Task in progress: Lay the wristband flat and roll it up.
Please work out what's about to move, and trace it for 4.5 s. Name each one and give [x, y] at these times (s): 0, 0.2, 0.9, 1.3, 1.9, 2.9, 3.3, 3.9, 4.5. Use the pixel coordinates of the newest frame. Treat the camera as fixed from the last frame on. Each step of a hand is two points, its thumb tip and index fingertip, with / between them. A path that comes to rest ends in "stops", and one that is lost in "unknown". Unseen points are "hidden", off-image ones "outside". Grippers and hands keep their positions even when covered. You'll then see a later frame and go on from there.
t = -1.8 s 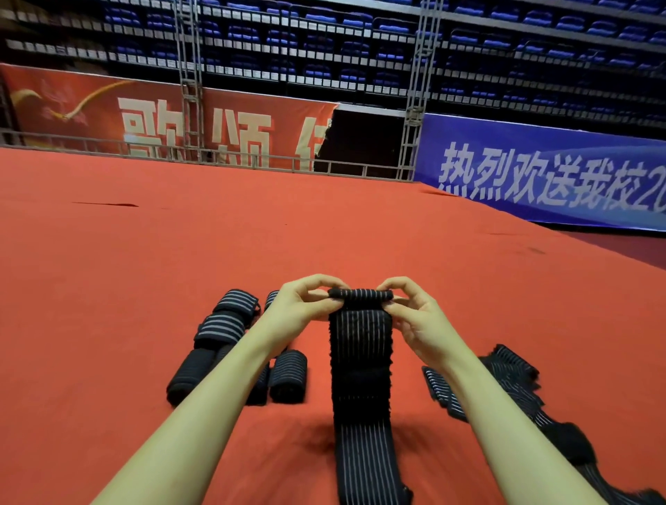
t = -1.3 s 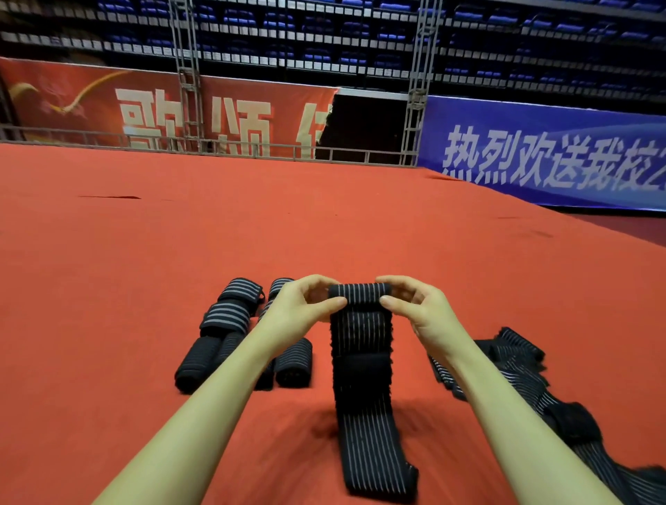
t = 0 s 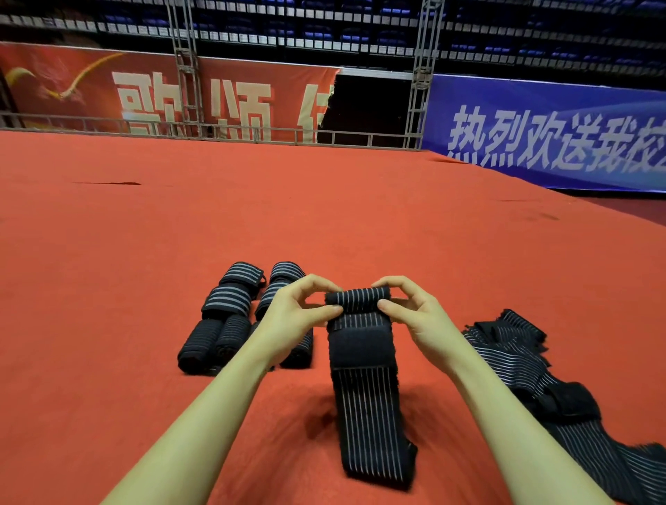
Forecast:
black wristband with thin white stripes: [365, 370] [365, 367] [363, 363] [361, 365] [375, 345] [378, 319] [376, 315] [377, 312] [378, 303]
left hand: [338, 312]/[340, 297] [336, 308]/[343, 299] [340, 309]/[346, 289] [332, 322]/[344, 300] [354, 303]/[354, 286] [366, 312]/[363, 294] [372, 310]/[370, 294] [372, 315]/[371, 294] [368, 313]/[365, 294]
right hand: [376, 304]/[372, 290] [377, 305]/[376, 294] [377, 303]/[371, 291] [373, 302]/[372, 297] [382, 306]/[381, 283] [382, 306]/[383, 290] stops

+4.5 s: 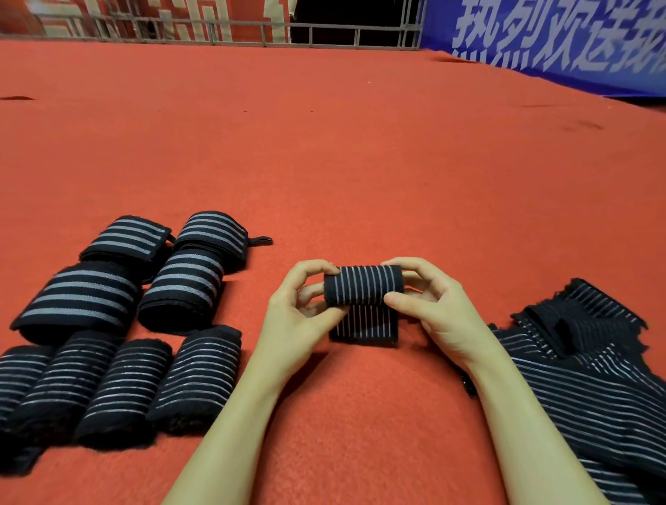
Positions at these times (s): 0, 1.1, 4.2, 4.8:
black wristband with thin white stripes: [364, 294] [355, 298] [258, 382] [258, 382]
black wristband with thin white stripes: [588, 411] [588, 411] [536, 420] [384, 408]
left hand: [346, 309]/[338, 277] [357, 325]/[349, 283] outside outside
right hand: [384, 299]/[381, 268] [376, 297]/[368, 264] outside outside

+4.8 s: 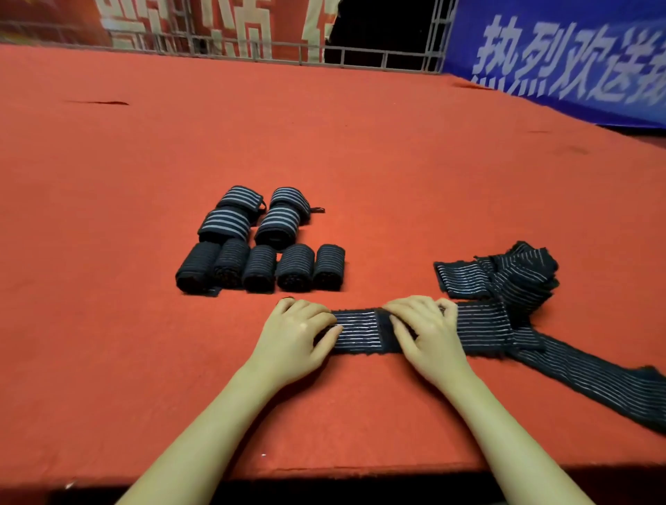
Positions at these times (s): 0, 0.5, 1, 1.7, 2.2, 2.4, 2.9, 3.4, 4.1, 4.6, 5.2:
black wristband with thin white stripes: [401, 329] [475, 337] [485, 339] [410, 336] [447, 321] [429, 309] [360, 315] [402, 313] [452, 323] [422, 309] [412, 294]
left hand: [337, 326]/[331, 327] [471, 319]/[468, 303] [484, 309]/[485, 310] [461, 308]/[469, 299] [431, 283]/[435, 280] [401, 274]/[402, 271] [318, 271]/[317, 268] [387, 276]/[393, 268] [450, 301]/[457, 295] [424, 268]/[429, 263] [424, 227]/[426, 221]
right hand: [394, 315]/[383, 308] [505, 328]/[502, 296] [536, 322]/[515, 298] [520, 335]/[515, 339] [499, 294]/[491, 289] [462, 276]/[453, 272] [369, 281]/[358, 282] [476, 331]/[493, 322] [477, 307]/[475, 302] [456, 262]/[457, 251] [451, 226]/[445, 219]

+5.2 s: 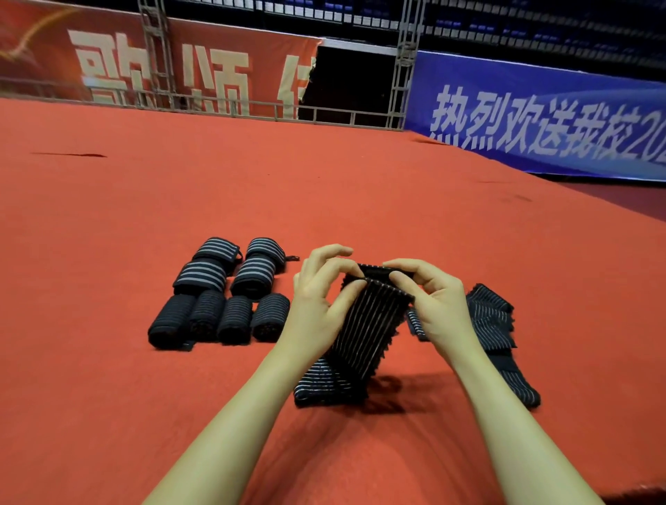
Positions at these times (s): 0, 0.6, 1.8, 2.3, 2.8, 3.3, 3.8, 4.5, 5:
black wristband with thin white stripes: [359, 338] [352, 335] [369, 252] [334, 212] [370, 235] [357, 262] [342, 269] [339, 285] [342, 289]
left hand: [363, 277]/[364, 272] [346, 273]/[346, 270] [340, 107]/[342, 99] [332, 81]/[336, 74] [328, 89]/[331, 80] [321, 143]/[341, 136] [331, 172]/[334, 161] [319, 196]/[323, 188] [319, 201]/[327, 193]
right hand: [390, 273]/[383, 268] [372, 281]/[368, 264] [389, 100]/[397, 82] [389, 89]/[385, 81] [381, 87]/[375, 69] [387, 147]/[372, 139] [372, 176]/[367, 162] [360, 207]/[358, 183] [359, 210]/[358, 196]

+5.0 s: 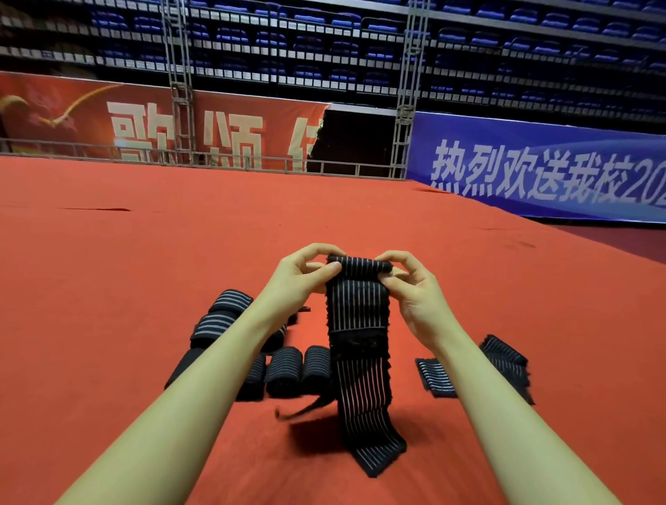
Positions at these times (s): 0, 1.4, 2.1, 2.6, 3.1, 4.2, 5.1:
black wristband with thin white stripes: [360, 349] [354, 291] [360, 284] [361, 294] [362, 304] [353, 294] [348, 290]
left hand: [339, 265]/[346, 259] [346, 222]/[351, 203] [341, 238]/[347, 217] [346, 237]/[348, 220] [342, 257]/[351, 229] [341, 264]/[342, 239] [329, 269]/[329, 246]
right hand: [375, 274]/[374, 262] [380, 212]/[374, 203] [381, 230]/[377, 221] [382, 240]/[378, 222] [381, 239]/[376, 231] [371, 258]/[371, 240] [370, 255]/[366, 242]

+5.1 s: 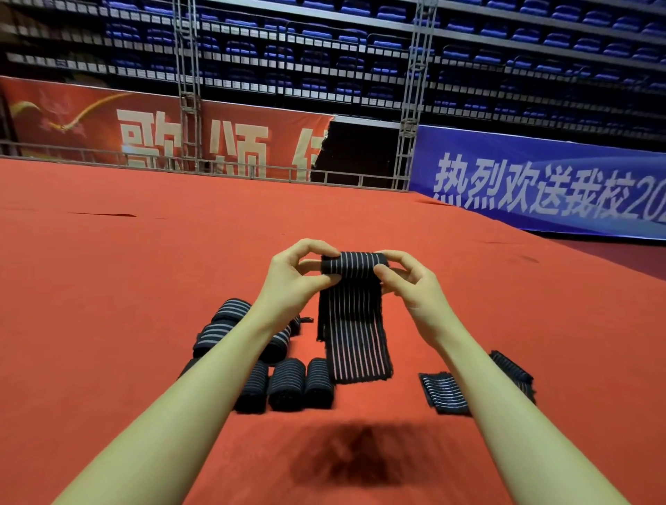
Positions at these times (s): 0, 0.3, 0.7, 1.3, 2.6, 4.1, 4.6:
black wristband with thin white stripes: [354, 304] [355, 292] [352, 288] [355, 291] [345, 293] hidden hidden
left hand: [335, 283]/[335, 260] [336, 266]/[338, 247] [333, 267]/[327, 242] [341, 286]/[337, 261] [344, 313]/[334, 277] unknown
right hand: [376, 269]/[372, 256] [373, 273]/[373, 252] [372, 273]/[371, 248] [375, 272]/[373, 260] [368, 296]/[380, 285] unknown

